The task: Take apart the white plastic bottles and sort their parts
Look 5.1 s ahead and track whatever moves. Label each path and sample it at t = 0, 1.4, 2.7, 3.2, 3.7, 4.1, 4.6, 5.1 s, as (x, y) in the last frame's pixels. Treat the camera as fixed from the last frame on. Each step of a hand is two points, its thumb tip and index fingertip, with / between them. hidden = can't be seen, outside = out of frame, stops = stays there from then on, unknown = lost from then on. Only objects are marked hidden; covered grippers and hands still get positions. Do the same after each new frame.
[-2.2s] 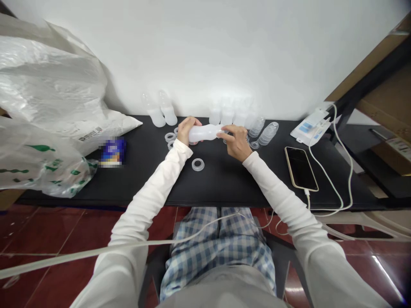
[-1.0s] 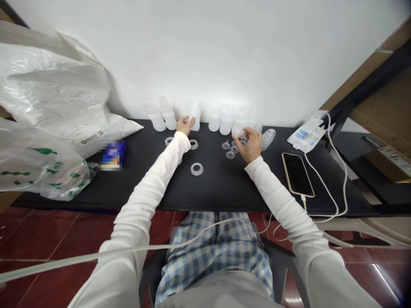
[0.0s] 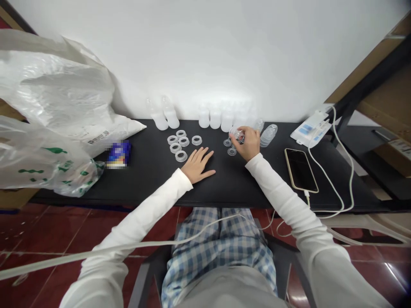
white plastic bottle body: (172, 118) (172, 118) (172, 118) (172, 118) (172, 118) (172, 118) (171, 114) (208, 129)
clear plastic bottle cap: (166, 101) (166, 101) (166, 101) (166, 101) (166, 101) (166, 101) (165, 100) (237, 128)
white plastic screw ring: (234, 134) (222, 142) (223, 142) (212, 143) (196, 143) (193, 143) (190, 144) hidden
white plastic screw ring: (168, 108) (168, 108) (168, 108) (168, 108) (168, 108) (168, 108) (196, 118) (227, 128)
clear silicone bottle nipple: (240, 136) (227, 144) (235, 146) (237, 147) (237, 147) (237, 146) hidden hidden
left hand: (214, 168)/(212, 150) (222, 135)/(224, 148) (223, 142)/(222, 139) (212, 146)/(213, 140) (201, 145)/(200, 137) (195, 140)/(191, 131) (178, 113)/(162, 100) (222, 136)/(223, 126)
right hand: (230, 134)/(236, 130) (223, 145)/(226, 143) (231, 149)/(229, 136) (236, 144)/(232, 142) (236, 145)/(231, 144) (236, 145)/(232, 144) (239, 142)/(234, 143) (242, 139)/(241, 127)

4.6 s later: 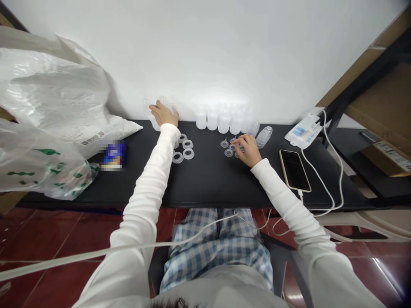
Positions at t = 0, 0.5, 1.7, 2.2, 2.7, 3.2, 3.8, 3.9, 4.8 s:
white plastic bottle body: (168, 115) (206, 130) (201, 145) (216, 141) (215, 147) (208, 147) (210, 141) (209, 141) (207, 134)
clear plastic bottle cap: (162, 101) (234, 130) (225, 143) (238, 140) (240, 145) (236, 145) (235, 137) (235, 137) (261, 119)
white plastic screw ring: (194, 119) (224, 130) (218, 143) (230, 140) (232, 145) (227, 145) (226, 137) (225, 137) (218, 126)
clear silicone bottle nipple: hidden (232, 130) (224, 143) (231, 144) (238, 145) (233, 145) (232, 136) (232, 136) (224, 122)
left hand: (175, 114)/(160, 101) (219, 137)/(221, 127) (209, 139)/(208, 146) (219, 148)/(217, 134) (221, 142)/(218, 143) (214, 132)/(214, 151) (211, 128)/(211, 138) (209, 127)/(209, 139) (206, 124)/(211, 132)
right hand: (236, 143)/(231, 144) (239, 140)/(238, 128) (223, 149)/(221, 143) (230, 141)/(231, 133) (231, 148)/(234, 141) (227, 157)/(230, 144) (233, 140)/(233, 132) (232, 142)/(231, 132) (255, 119)/(261, 114)

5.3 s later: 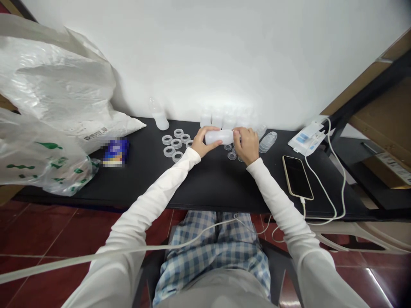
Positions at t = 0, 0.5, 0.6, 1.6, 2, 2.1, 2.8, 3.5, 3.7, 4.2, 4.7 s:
white plastic bottle body: (218, 137) (227, 146) (229, 147) (216, 139) (205, 125) (206, 124) (213, 123) stops
white plastic screw ring: (194, 156) (194, 156) (194, 156) (194, 156) (194, 156) (194, 156) (194, 156) (194, 156) (194, 156) (194, 156) (204, 153)
white plastic screw ring: (234, 136) (244, 146) (246, 146) (232, 140) (250, 131) (248, 132) (241, 138) (222, 145) (216, 151) (192, 155) hidden
clear silicone bottle nipple: hidden hidden hidden (237, 141) (255, 133) (253, 134) (246, 140) (226, 146) (221, 151) stops
left hand: (222, 142)/(218, 132) (229, 139)/(225, 139) (227, 135)/(226, 145) (208, 126)/(209, 135) (201, 121)/(201, 127) (209, 127)/(204, 126) (218, 132)/(206, 123) (221, 140)/(219, 141) (217, 142)/(215, 148) (195, 157)/(189, 154) (208, 150)/(205, 140)
right hand: (237, 130)/(233, 131) (249, 137)/(240, 141) (247, 141)/(241, 142) (226, 144)/(226, 137) (245, 134)/(243, 131) (243, 133)/(245, 127) (237, 136)/(239, 133) (223, 145)/(223, 140) (218, 151)/(217, 146) stops

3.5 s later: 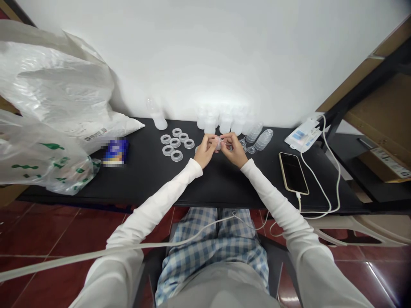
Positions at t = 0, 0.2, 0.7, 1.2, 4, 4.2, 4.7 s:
white plastic bottle body: (159, 120) (159, 120) (159, 120) (159, 120) (159, 119) (157, 115) (214, 137)
clear plastic bottle cap: (151, 103) (151, 103) (151, 103) (151, 103) (151, 102) (153, 95) (236, 138)
white plastic screw ring: (195, 153) (195, 153) (195, 153) (202, 152) (186, 150) stops
white plastic screw ring: (218, 143) (212, 149) (190, 153) hidden (180, 159) stops
white plastic screw ring: (155, 110) (155, 110) (155, 110) (155, 110) (155, 109) (155, 104) (228, 138)
clear silicone bottle nipple: hidden hidden hidden hidden (152, 103) (154, 96) (186, 115)
left hand: (218, 138)/(217, 139) (215, 140)/(212, 146) (194, 156)/(187, 152) (206, 149)/(203, 139) (165, 120)/(151, 113) (162, 116)/(149, 109) (210, 142)/(216, 135)
right hand: (220, 143)/(220, 139) (216, 149)/(214, 144) (217, 149)/(217, 147) (218, 147)/(217, 146) (258, 134)/(247, 119) (250, 127)/(237, 118) (231, 123)/(225, 136)

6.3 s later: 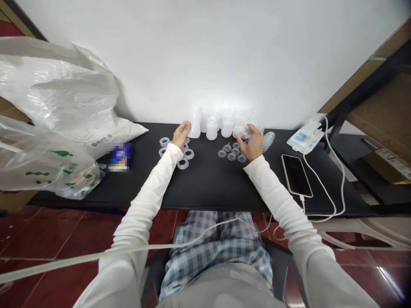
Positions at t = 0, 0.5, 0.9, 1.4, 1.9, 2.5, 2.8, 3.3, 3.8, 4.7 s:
white plastic bottle body: (212, 128) (218, 134) (222, 132) stops
white plastic bottle body: (195, 124) (206, 125) (210, 125) stops
clear plastic bottle cap: (245, 131) (251, 131) (248, 133) (232, 142) (227, 143) (227, 143) (231, 140) (225, 147) (231, 143) (223, 148)
white plastic screw ring: (239, 130) (246, 130) (241, 131) (225, 141) (221, 141) (219, 141) (222, 139) (218, 145) (223, 141) (215, 147)
clear silicone bottle nipple: (243, 131) (250, 131) (246, 133) (230, 142) (225, 142) (224, 143) (228, 140) (222, 146) (228, 142) (219, 147)
left hand: (189, 121)/(194, 122) (220, 142)/(211, 133) (216, 140)/(216, 138) (222, 137)/(218, 145) (219, 137)/(212, 144) (220, 134)/(215, 144) (223, 139)/(218, 145) (218, 141)/(212, 145) (225, 138)/(219, 144) (220, 136)/(210, 145)
right hand: (235, 136)/(244, 126) (243, 133)/(252, 124) (238, 135)/(247, 127) (224, 143)/(228, 143) (218, 149)/(221, 143) (222, 150)/(221, 140) (225, 142)/(232, 141) (220, 151)/(223, 149) (224, 145)/(228, 137) (224, 151)/(215, 153)

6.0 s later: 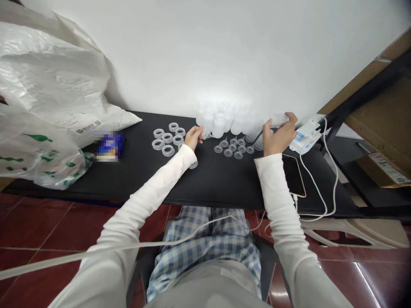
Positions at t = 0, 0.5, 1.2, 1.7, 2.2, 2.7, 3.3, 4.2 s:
clear plastic bottle cap: (280, 120) (272, 126) (271, 131) stops
white plastic screw ring: (204, 133) (207, 134) (216, 143) (202, 142) (196, 140) (196, 140) (196, 140) (208, 137)
clear silicone bottle nipple: (209, 135) (211, 136) (220, 147) (218, 149) (215, 156) (214, 157) (214, 157) (214, 153)
left hand: (206, 124)/(199, 134) (210, 127)/(203, 135) (223, 141)/(222, 139) (208, 138)/(204, 138) (202, 141)/(197, 138) (199, 146)/(195, 146) (195, 147)/(192, 142) (202, 129)/(204, 134)
right hand: (271, 120)/(284, 112) (257, 125)/(267, 119) (221, 147)/(220, 147) (224, 151)/(219, 148) (220, 158)/(214, 151) (217, 156)/(214, 160) (216, 160)/(214, 163) (216, 157)/(212, 155)

